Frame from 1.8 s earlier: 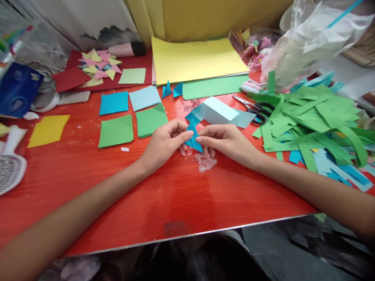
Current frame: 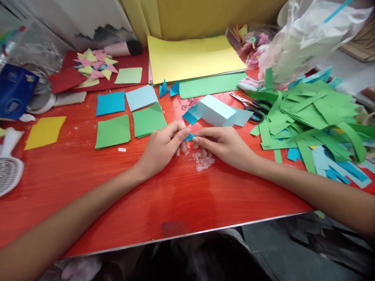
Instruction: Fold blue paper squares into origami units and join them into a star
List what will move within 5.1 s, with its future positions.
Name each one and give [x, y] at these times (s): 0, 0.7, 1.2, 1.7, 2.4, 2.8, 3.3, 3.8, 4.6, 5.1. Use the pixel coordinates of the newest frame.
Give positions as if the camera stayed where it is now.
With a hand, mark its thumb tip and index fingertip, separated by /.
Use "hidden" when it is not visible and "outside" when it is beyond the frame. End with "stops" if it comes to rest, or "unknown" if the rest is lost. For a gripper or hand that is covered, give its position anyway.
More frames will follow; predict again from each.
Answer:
small folded blue origami unit: [189, 137] [187, 141] [187, 141] [190, 131] [186, 137] [186, 140] [192, 143] [193, 134] [168, 94] [165, 97]
blue paper square: [190, 116] [190, 116] [190, 116] [190, 116] [190, 116] [190, 116] [190, 116] [190, 116] [190, 116] [183, 111]
light blue paper square: [196, 111] [196, 111] [196, 111] [196, 111] [196, 111] [196, 111] [196, 111] [196, 111] [196, 111] [206, 97]
creased light blue paper square: [216, 109] [216, 109] [216, 109] [216, 109] [216, 109] [216, 109] [216, 109] [216, 109] [216, 109] [239, 114]
left hand: [192, 129]/[186, 143] [192, 130]/[180, 146] [193, 130]/[175, 145] [191, 128]/[182, 145] [187, 126]/[179, 139] [189, 129]/[181, 139] [193, 136]/[188, 146] [190, 130]/[182, 143] [175, 95]/[172, 101] [176, 119]/[169, 131]
right hand: [193, 139]/[195, 148] [188, 145]/[191, 150] [190, 144]/[197, 153] [193, 134]/[199, 148] [194, 136]/[200, 148] [194, 137]/[199, 149] [193, 142]/[200, 155] [194, 137]/[204, 149] [191, 142]/[199, 149] [199, 120]/[193, 115]

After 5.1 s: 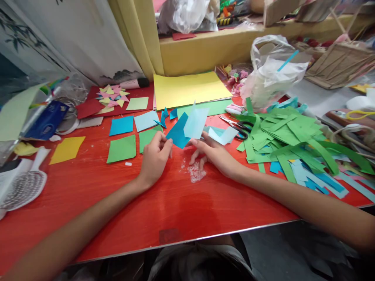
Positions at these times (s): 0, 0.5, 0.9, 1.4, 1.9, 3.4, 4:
blue paper square: [179, 133] [189, 150] [188, 159] [194, 160] stops
light blue paper square: [196, 123] [178, 143] stops
creased light blue paper square: [221, 136] [230, 149] stops
left hand: [172, 140]/[167, 149] [182, 154]/[180, 149] [177, 146]/[174, 146] [181, 157]/[185, 156] [187, 163]/[189, 162] stops
right hand: [189, 141]/[187, 135] [192, 149]/[189, 139] [191, 153]/[186, 143] [193, 147]/[190, 153] [189, 147]/[195, 154] [190, 145]/[193, 151] [189, 146]/[190, 154]

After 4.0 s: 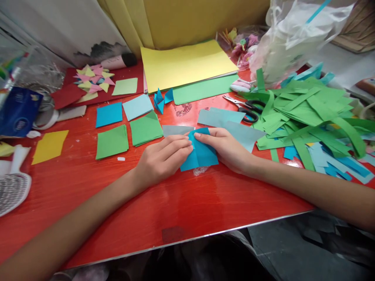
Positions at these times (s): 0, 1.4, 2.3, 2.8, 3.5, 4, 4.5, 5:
blue paper square: [199, 151] [196, 155] [195, 147] [201, 136] [197, 145] [196, 150] stops
left hand: [188, 154]/[192, 152] [188, 142]/[185, 148] [186, 141]/[181, 146] [184, 146]/[180, 151] [185, 138]/[184, 145] [182, 137]/[182, 146] [182, 134]/[181, 144] [181, 131]/[180, 143]
right hand: [190, 134]/[191, 143] [189, 147]/[178, 131] [190, 144]/[183, 131] [196, 131]/[200, 128] [194, 135]/[186, 128] [198, 136]/[184, 136] [198, 137]/[183, 139] [200, 137]/[186, 140]

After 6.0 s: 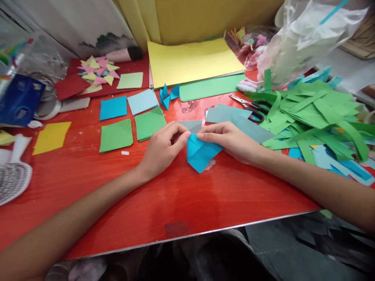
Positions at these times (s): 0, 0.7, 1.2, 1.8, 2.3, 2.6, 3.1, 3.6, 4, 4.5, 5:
blue paper square: [202, 152] [202, 156] [198, 155] [192, 130] [199, 131] [199, 133] [198, 140] stops
left hand: [190, 134]/[187, 141] [193, 137]/[188, 143] [192, 136]/[187, 143] [175, 116]/[172, 124] [191, 131]/[184, 134] [192, 132]/[184, 141] [187, 129]/[183, 142] [188, 131]/[185, 144] [188, 130]/[183, 144] [186, 130]/[183, 143] [187, 125]/[188, 135]
right hand: [194, 138]/[196, 145] [194, 143]/[193, 150] [194, 139]/[196, 149] [206, 121]/[196, 120] [199, 129]/[191, 129] [204, 126]/[195, 122] [203, 130]/[197, 128] [201, 131]/[194, 123] [205, 131]/[191, 128] [206, 132]/[191, 131] [205, 133]/[191, 133]

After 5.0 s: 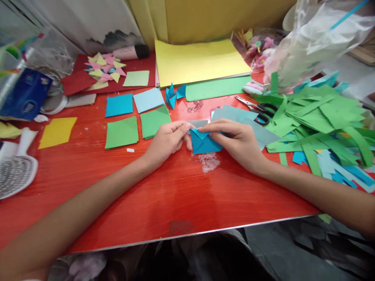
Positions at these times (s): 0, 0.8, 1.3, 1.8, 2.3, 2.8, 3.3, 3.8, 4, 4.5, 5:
blue paper square: [204, 142] [202, 144] [208, 142] [206, 142] [206, 145] [208, 147] [204, 140] [207, 122] [201, 117] [202, 128] [201, 132]
left hand: [194, 125]/[195, 135] [197, 132]/[195, 127] [199, 134]/[195, 138] [200, 133]/[195, 139] [197, 130]/[193, 140] [199, 136]/[194, 143] [194, 129]/[190, 136] [199, 136]/[191, 139] [195, 132]/[187, 138] [200, 132]/[190, 140] [193, 127]/[186, 135]
right hand: [211, 133]/[198, 133] [207, 138]/[197, 136] [209, 131]/[202, 128] [209, 133]/[200, 130] [209, 134]/[199, 133] [206, 135]/[198, 128] [210, 124]/[206, 122] [210, 122]/[213, 132] [210, 123]/[210, 130] [202, 139]/[202, 140] [205, 132]/[207, 141]

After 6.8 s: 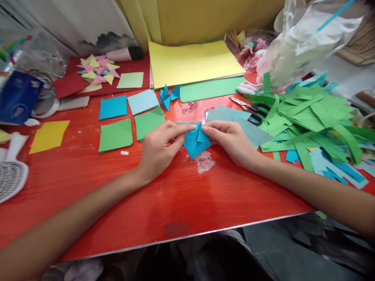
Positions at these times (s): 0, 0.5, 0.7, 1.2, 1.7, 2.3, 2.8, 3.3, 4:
blue paper square: [197, 140] [203, 142] [203, 143] [202, 140] [202, 142] [204, 143] [205, 141] [203, 150] [196, 129]
left hand: [185, 134]/[195, 127] [189, 139]/[199, 133] [190, 140]/[200, 135] [189, 136]/[199, 130] [189, 139]/[197, 136] [193, 142]/[202, 140] [195, 145]/[205, 138] [194, 143]/[202, 131] [190, 140]/[196, 129]
right hand: [200, 127]/[199, 137] [202, 127]/[198, 135] [202, 127]/[197, 135] [203, 124]/[201, 134] [203, 126]/[200, 135] [203, 125]/[202, 137] [204, 123]/[203, 134] [197, 136]/[199, 143] [201, 126]/[199, 133]

